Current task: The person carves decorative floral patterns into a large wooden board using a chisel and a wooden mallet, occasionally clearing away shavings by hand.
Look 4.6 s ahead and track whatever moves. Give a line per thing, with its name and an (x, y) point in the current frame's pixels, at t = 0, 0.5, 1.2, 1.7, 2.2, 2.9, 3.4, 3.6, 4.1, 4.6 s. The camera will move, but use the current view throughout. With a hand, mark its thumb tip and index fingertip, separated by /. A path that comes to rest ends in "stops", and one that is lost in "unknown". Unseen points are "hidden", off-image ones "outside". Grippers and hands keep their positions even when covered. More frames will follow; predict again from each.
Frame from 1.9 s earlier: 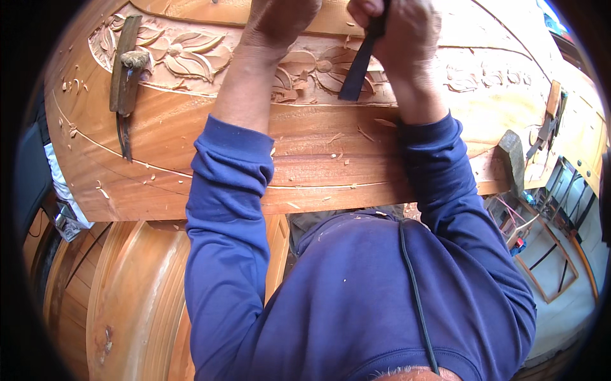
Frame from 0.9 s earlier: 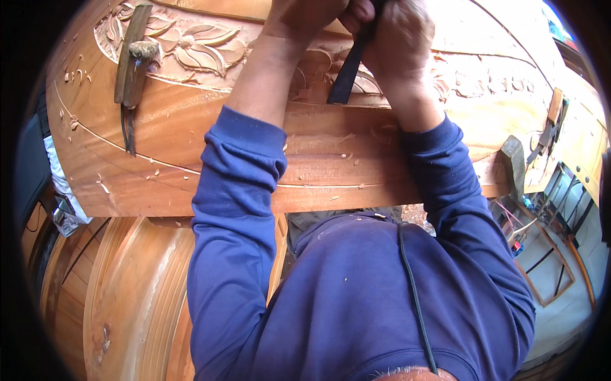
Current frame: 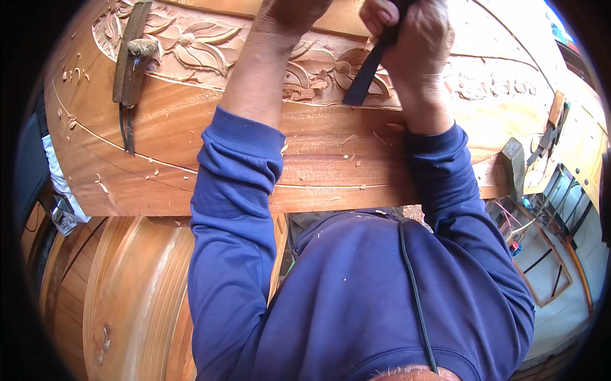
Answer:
dark flat carving chisel: (377, 52) (371, 49) (342, 53) (355, 47) (333, 49) (387, 34) (431, 41) (485, 67) (413, 53) (406, 58)
right hand: outside outside outside outside outside outside outside (534, 35)/(513, 6) outside outside

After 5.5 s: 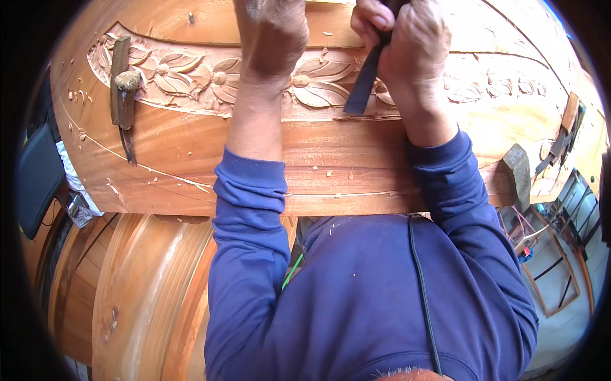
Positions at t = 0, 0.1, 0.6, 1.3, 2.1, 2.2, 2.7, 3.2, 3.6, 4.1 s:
dark flat carving chisel: (374, 57) (365, 59) (330, 73) (374, 70) (407, 59) (395, 54) (388, 70) (417, 77) (409, 69) (394, 66)

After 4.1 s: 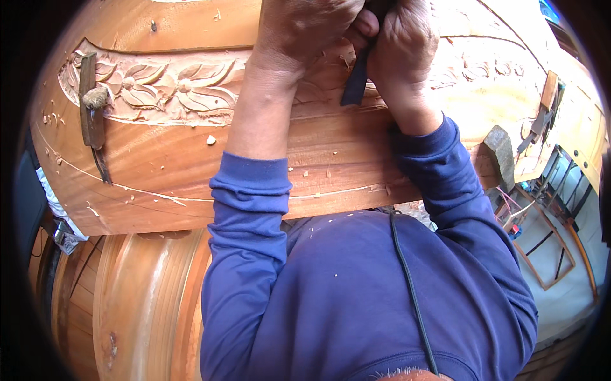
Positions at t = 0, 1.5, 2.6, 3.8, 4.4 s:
dark flat carving chisel: (362, 57) (408, 63) (395, 63) (433, 66) (402, 66)

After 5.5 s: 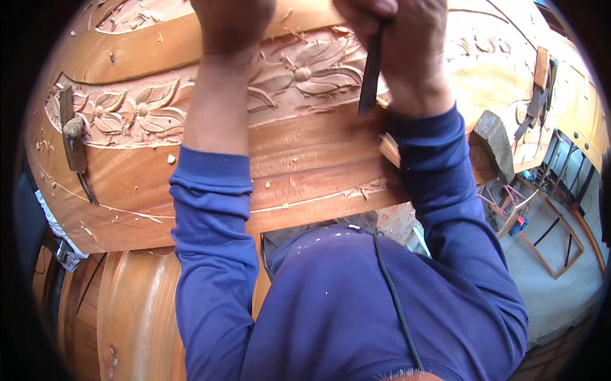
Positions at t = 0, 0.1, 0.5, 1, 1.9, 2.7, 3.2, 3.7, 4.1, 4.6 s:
dark flat carving chisel: (374, 50) (387, 39) (361, 48) (326, 53) (298, 48) (306, 48) (321, 53) (305, 56) (342, 42) (329, 48)

